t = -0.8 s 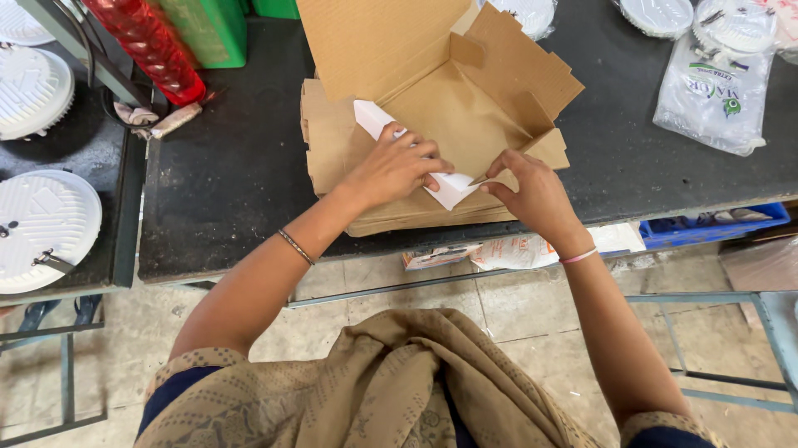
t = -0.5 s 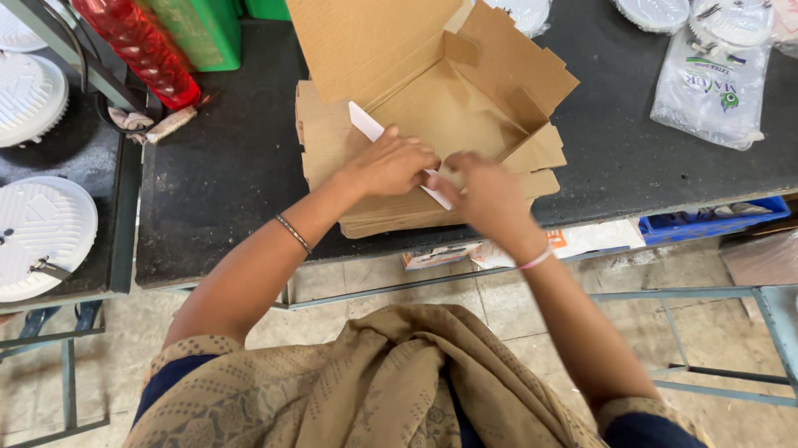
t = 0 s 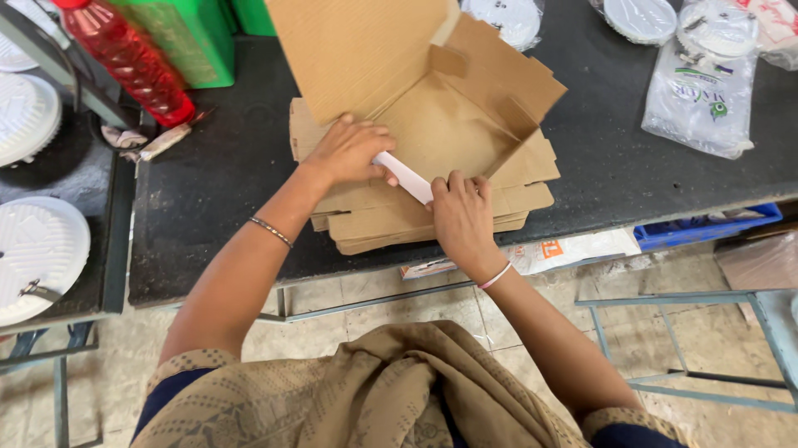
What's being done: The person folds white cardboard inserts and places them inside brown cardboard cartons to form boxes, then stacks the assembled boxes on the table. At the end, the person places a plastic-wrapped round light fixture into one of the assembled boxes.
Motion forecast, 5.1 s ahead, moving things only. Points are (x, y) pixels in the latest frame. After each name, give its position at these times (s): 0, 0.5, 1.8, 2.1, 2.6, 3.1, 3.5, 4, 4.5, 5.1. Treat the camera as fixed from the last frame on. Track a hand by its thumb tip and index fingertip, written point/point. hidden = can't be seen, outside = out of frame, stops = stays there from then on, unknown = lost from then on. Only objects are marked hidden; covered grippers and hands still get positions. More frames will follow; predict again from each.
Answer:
brown cardboard box with white flaps: (430, 122) (419, 124) (375, 101) (369, 97) (374, 91) (377, 93) (382, 103) (414, 101) (428, 91) (415, 98)
left hand: (394, 186)/(385, 159) (354, 141)/(361, 129) (390, 185)/(345, 166) (386, 181)/(346, 161) (356, 154)/(329, 139) (386, 174)/(359, 163) (397, 173)/(385, 173) (476, 174)/(458, 154) (347, 127)/(348, 98) (344, 156)/(355, 140)
right hand: (431, 203)/(440, 196) (409, 217)/(409, 190) (454, 146)/(440, 114) (448, 136)/(439, 118) (438, 136)/(422, 111) (444, 150)/(416, 114) (429, 159)/(422, 146) (480, 121)/(469, 113) (417, 174)/(413, 148) (454, 169)/(443, 164)

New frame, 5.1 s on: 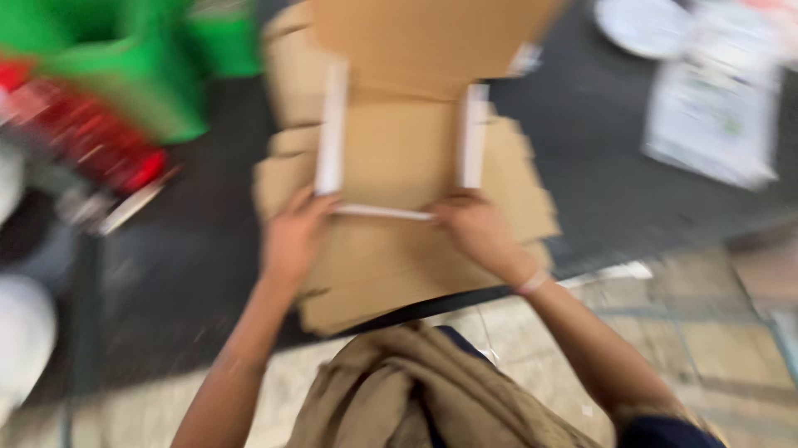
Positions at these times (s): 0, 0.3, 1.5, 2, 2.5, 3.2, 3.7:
brown cardboard box with white flaps: (401, 134) (358, 139) (332, 190) (411, 199) (423, 183) (362, 174) (362, 174)
plastic-wrapped round white light fixture: (641, 25) (641, 25) (633, 29) (613, 42) (535, 96) (383, 199) (383, 199)
left hand: (324, 216)/(334, 198) (293, 217)/(297, 217) (280, 273)/(262, 253) (399, 278)/(365, 238) (415, 266)/(394, 261) (441, 259)/(423, 238) (628, 154)/(595, 138)
right hand: (444, 222)/(432, 216) (428, 230)/(419, 209) (649, 34)/(651, 39) (664, 61)/(659, 51) unknown

